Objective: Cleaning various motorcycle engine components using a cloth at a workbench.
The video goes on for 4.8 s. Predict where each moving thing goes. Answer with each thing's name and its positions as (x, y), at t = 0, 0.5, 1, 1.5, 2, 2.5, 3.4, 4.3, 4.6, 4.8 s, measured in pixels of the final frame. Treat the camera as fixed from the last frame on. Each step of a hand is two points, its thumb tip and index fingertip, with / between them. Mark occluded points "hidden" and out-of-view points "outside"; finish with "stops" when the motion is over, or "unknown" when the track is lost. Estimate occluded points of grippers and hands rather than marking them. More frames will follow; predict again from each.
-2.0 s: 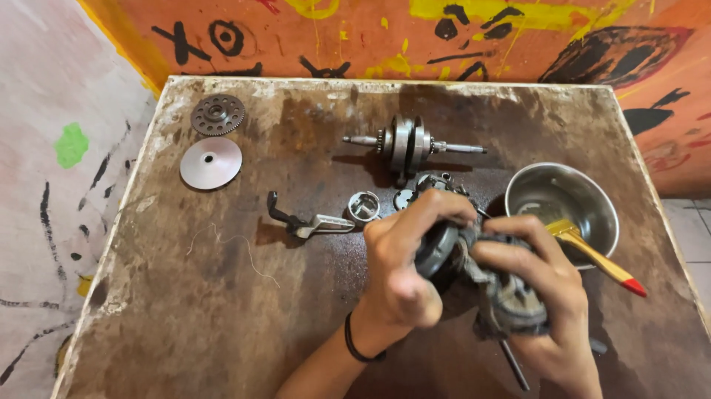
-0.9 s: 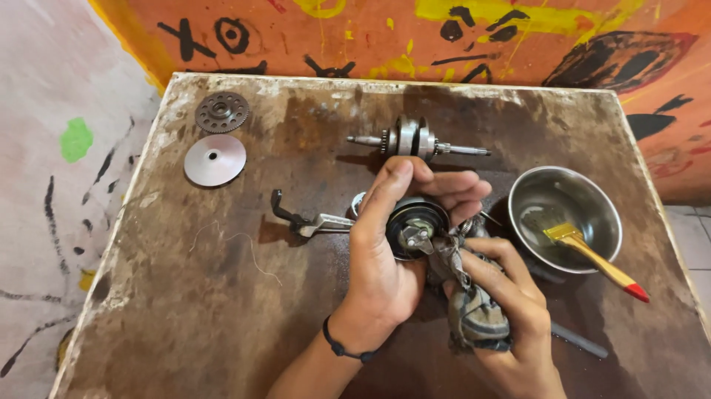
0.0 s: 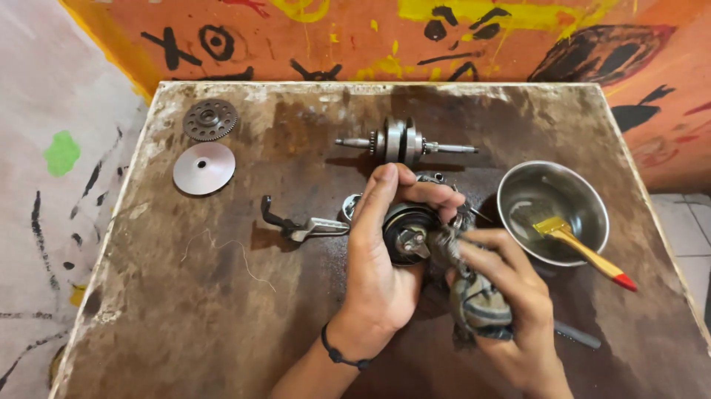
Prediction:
grey checked cloth: (475, 293) (485, 292) (492, 288) (482, 302) (463, 285) (478, 282) (483, 288) (451, 304) (449, 296) (435, 284)
round metal fuel cap: (410, 236) (419, 238) (422, 238) (416, 230) (400, 229) (403, 233) (413, 251) (421, 224) (426, 226) (414, 218)
left hand: (387, 174)/(410, 183) (393, 173)/(415, 184) (394, 176)/(414, 186) (388, 166)/(410, 176) (368, 165)/(394, 181) (355, 162)/(390, 179) (325, 259)/(421, 194) (394, 185)/(416, 180) (399, 196)/(432, 181) (378, 177)/(411, 175)
right hand: (459, 283)/(460, 243) (477, 283)/(475, 241) (483, 309)/(464, 250) (472, 311)/(456, 255) (469, 294)/(453, 242) (454, 302)/(449, 250) (471, 295)/(459, 247) (446, 320)/(435, 266) (435, 304)/(436, 252) (433, 289)/(428, 244)

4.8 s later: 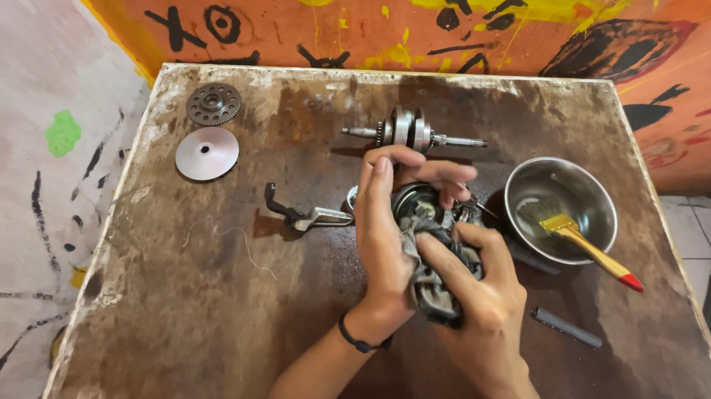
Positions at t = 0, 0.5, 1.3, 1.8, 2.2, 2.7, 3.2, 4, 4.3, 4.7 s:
grey checked cloth: (438, 277) (499, 259) (486, 287) (503, 283) (498, 296) (478, 296) (507, 293) (482, 269) (516, 258) (551, 247)
round metal fuel cap: (419, 208) (416, 211) (424, 233) (433, 239) (445, 244) (448, 247) (452, 249) (423, 214) (467, 215) (483, 208)
black rubber ring gasket: hidden hidden hidden hidden hidden hidden hidden (426, 217) (472, 218) (491, 210)
left hand: (382, 166)/(417, 164) (376, 154)/(404, 159) (360, 186)/(403, 188) (390, 222)/(436, 177) (438, 304)/(469, 148) (434, 351)/(452, 165) (430, 374)/(432, 151) (404, 211)/(414, 128) (452, 228)/(466, 149) (462, 220)/(494, 155)
right hand: (436, 281)/(432, 235) (494, 275)/(495, 241) (456, 284)/(475, 246) (473, 271)/(495, 233) (485, 306)/(484, 250) (474, 302)/(481, 257) (494, 292)/(494, 246) (463, 252)/(475, 233) (465, 249)/(492, 230) (511, 223)/(532, 210)

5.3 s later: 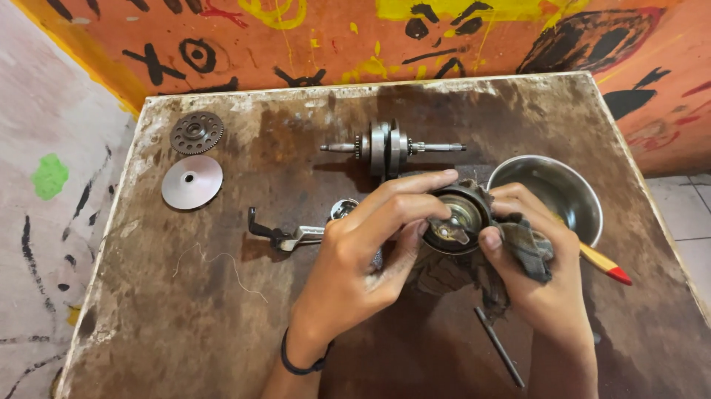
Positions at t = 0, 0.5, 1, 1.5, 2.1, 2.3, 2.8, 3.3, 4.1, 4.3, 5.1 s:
grey checked cloth: (513, 249) (482, 244) (454, 274) (449, 262) (428, 279) (424, 279) (446, 228) (439, 257) (437, 226) (471, 218) (496, 230)
round metal fuel cap: (454, 221) (435, 224) (417, 263) (414, 222) (427, 226) (418, 233) (396, 203) (364, 214) hidden hidden (390, 210)
black rubber ring gasket: (453, 224) hidden hidden hidden (275, 306) (266, 296) stops
left hand: (417, 230)/(445, 208) (445, 257)/(451, 232) (414, 272)/(427, 259) (416, 278)/(423, 262) (271, 304)/(264, 292) (277, 290)/(256, 264) (359, 175)/(401, 165) (304, 175)/(343, 152) (411, 156)/(457, 174) (424, 163)/(477, 182) (352, 173)/(420, 181)
right hand: (478, 230)/(485, 211) (464, 237)/(464, 220) (437, 251)/(435, 242) (433, 220)/(438, 225) (451, 212)/(438, 224) (442, 219)/(433, 231) (420, 262)/(467, 190) (437, 262)/(457, 240) (446, 230)/(440, 190) (430, 214)/(461, 191) (494, 210)/(513, 182)

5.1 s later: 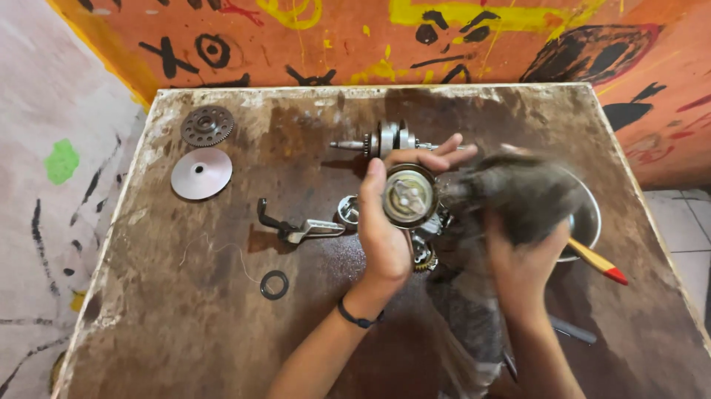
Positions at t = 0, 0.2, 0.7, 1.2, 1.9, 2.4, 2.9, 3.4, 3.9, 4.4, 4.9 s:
grey checked cloth: (505, 222) (443, 251) (481, 262) (477, 273) (485, 258) (472, 277) (527, 269) (440, 303) (506, 255) (462, 267) (467, 276)
round metal fuel cap: (408, 196) (407, 203) (445, 227) (437, 236) (442, 234) (432, 234) (405, 224) (404, 240) (436, 210) (424, 205) (427, 218)
left hand: (371, 159)/(438, 168) (379, 165)/(438, 176) (413, 214)/(459, 215) (408, 211)/(459, 219) (414, 210)/(462, 217) (400, 202)/(453, 219) (363, 185)/(430, 203) (365, 210)/(432, 221) (406, 205)/(450, 176) (376, 181)/(430, 173) (391, 232)/(436, 194)
right hand: (503, 203)/(523, 176) (452, 240)/(452, 205) (471, 245)/(488, 225) (483, 261)/(494, 234) (480, 246)/(493, 233) (475, 262)/(490, 248) (529, 240)/(552, 228) (439, 306)/(443, 270) (511, 247)/(524, 222) (470, 255)/(480, 230) (463, 270)/(472, 244)

